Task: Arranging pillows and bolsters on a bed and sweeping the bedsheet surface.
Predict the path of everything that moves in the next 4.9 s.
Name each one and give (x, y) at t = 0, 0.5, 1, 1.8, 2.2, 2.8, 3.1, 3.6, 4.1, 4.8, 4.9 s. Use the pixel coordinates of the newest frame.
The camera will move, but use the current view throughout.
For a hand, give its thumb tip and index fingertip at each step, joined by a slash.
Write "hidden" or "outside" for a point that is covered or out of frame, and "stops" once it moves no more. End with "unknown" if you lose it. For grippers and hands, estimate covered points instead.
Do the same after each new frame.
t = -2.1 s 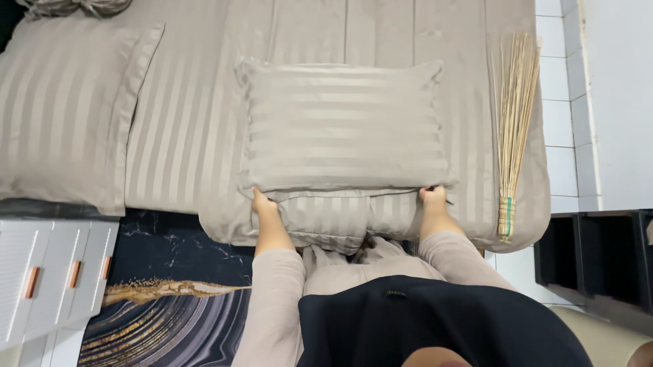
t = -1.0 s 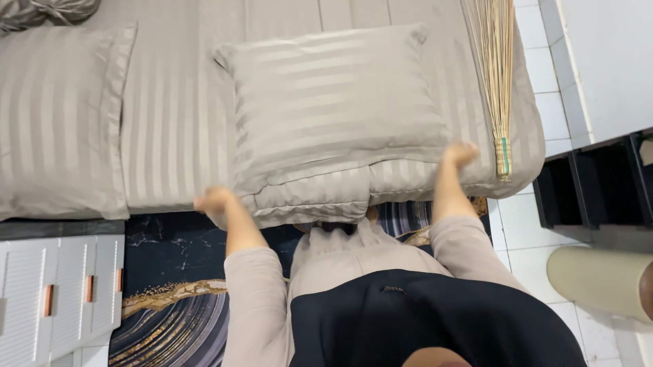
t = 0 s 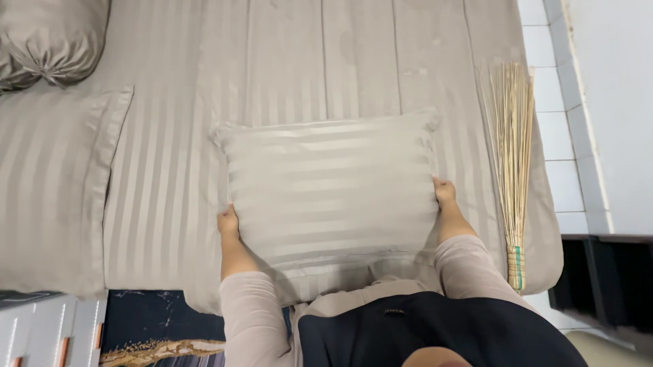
beige striped pillow: (331, 190) (336, 194) (337, 196) (237, 224) (85, 308) outside outside outside outside outside outside
left hand: (230, 201)/(223, 211) (222, 208)/(220, 215) (226, 192)/(225, 206) (153, 214)/(154, 215) (51, 332)/(63, 319) (5, 338)/(24, 321) outside outside outside/(4, 307) outside/(10, 323) (6, 348)/(17, 334)
right hand: (432, 176)/(433, 186) (442, 173)/(440, 183) (448, 167)/(447, 179) (372, 110)/(378, 109) (228, 100)/(238, 95) (63, 64)/(78, 60) outside/(21, 22) (9, 41)/(19, 36) (5, 44)/(11, 33) (88, 74)/(123, 61) (101, 75)/(145, 81)

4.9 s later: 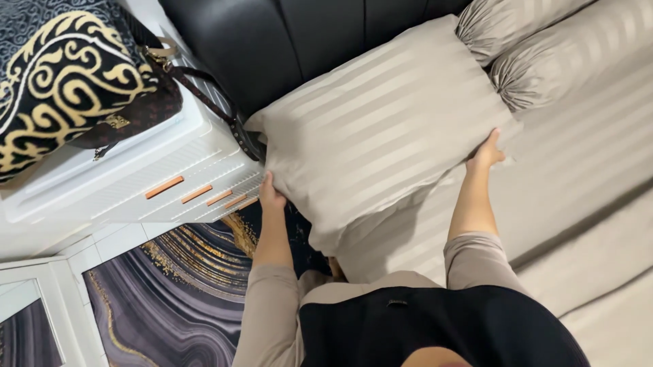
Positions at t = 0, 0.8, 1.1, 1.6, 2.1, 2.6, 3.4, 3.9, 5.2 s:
beige striped pillow: (377, 128) (370, 162) (372, 157) (407, 148) stops
left hand: (270, 170)/(274, 164) (283, 199)/(291, 195) (287, 204)/(289, 199) (287, 206)/(287, 201) (363, 161)/(351, 136) (402, 161)/(400, 136) (407, 180)/(407, 149) (357, 176)/(351, 149) outside
right hand: (499, 127)/(500, 146) (457, 180)/(450, 175) (436, 204)/(436, 199) (427, 201)/(428, 197) (431, 143)/(452, 136) (402, 135)/(417, 120) (420, 159)/(444, 145) (465, 234)/(489, 238) outside

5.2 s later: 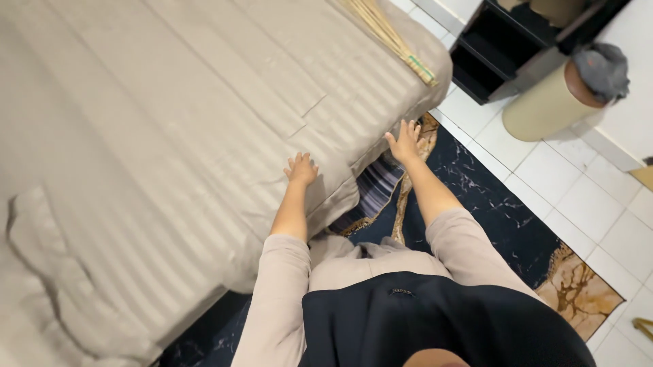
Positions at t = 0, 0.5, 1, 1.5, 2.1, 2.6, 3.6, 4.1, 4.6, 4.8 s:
straw stick hand broom: (383, 29) (383, 29) (364, 36) (300, 80) (336, 27) (247, 56) (280, 95) (395, 82) (298, 129) (242, 193)
left hand: (317, 167)/(308, 153) (345, 156)/(339, 143) (355, 156)/(340, 139) (336, 163)/(314, 160) (318, 172)/(297, 172) (290, 160)/(269, 160) (300, 174)/(279, 173) (314, 196)/(293, 193) (296, 234)/(277, 228) (279, 262)/(263, 254)
right hand: (386, 134)/(404, 119) (407, 115)/(422, 101) (407, 108)/(413, 93) (359, 131)/(352, 114) (351, 101)/(354, 81) (301, 104)/(296, 88) (340, 150)/(335, 132) (389, 136)/(396, 119) (297, 182)/(300, 170) (259, 231)/(258, 215)

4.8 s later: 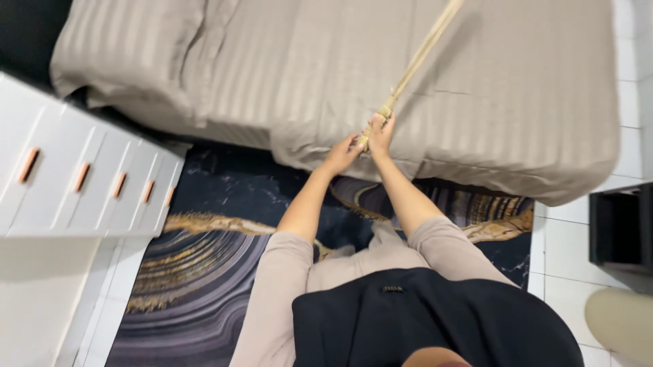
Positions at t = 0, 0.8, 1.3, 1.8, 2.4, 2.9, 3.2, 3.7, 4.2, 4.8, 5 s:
straw stick hand broom: (416, 63) (353, 52) (300, 16) (296, 47) outside outside outside outside outside stops
left hand: (363, 147)/(357, 134) (274, 135)/(266, 129) (261, 136)/(257, 139) (237, 149)/(232, 149) (155, 100)/(139, 80) outside outside outside outside (7, 14)/outside (56, 37)/(25, 30)
right hand: (376, 115)/(385, 108) (353, 123)/(368, 113) (331, 114)/(338, 96) (307, 115)/(318, 106) (133, 52)/(130, 46) outside outside outside outside outside outside

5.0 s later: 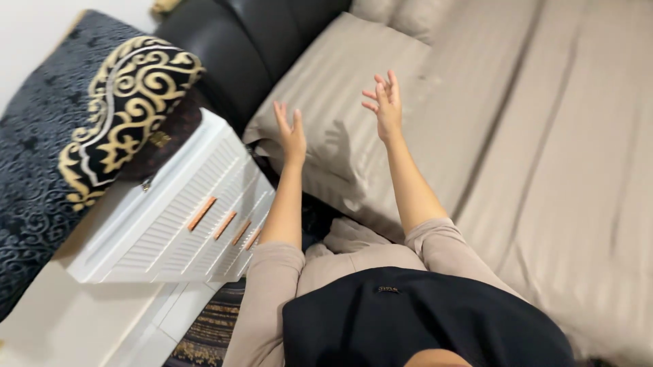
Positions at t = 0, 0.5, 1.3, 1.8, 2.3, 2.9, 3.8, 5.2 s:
left hand: (297, 112)/(276, 102) (309, 164)/(297, 152) (336, 255)/(333, 236) (317, 310)/(318, 280) (366, 291)/(374, 259) (404, 283)/(405, 259) (404, 242)/(405, 228) (421, 192)/(420, 181)
right hand: (381, 85)/(392, 71) (491, 171)/(501, 161) outside outside outside outside outside outside

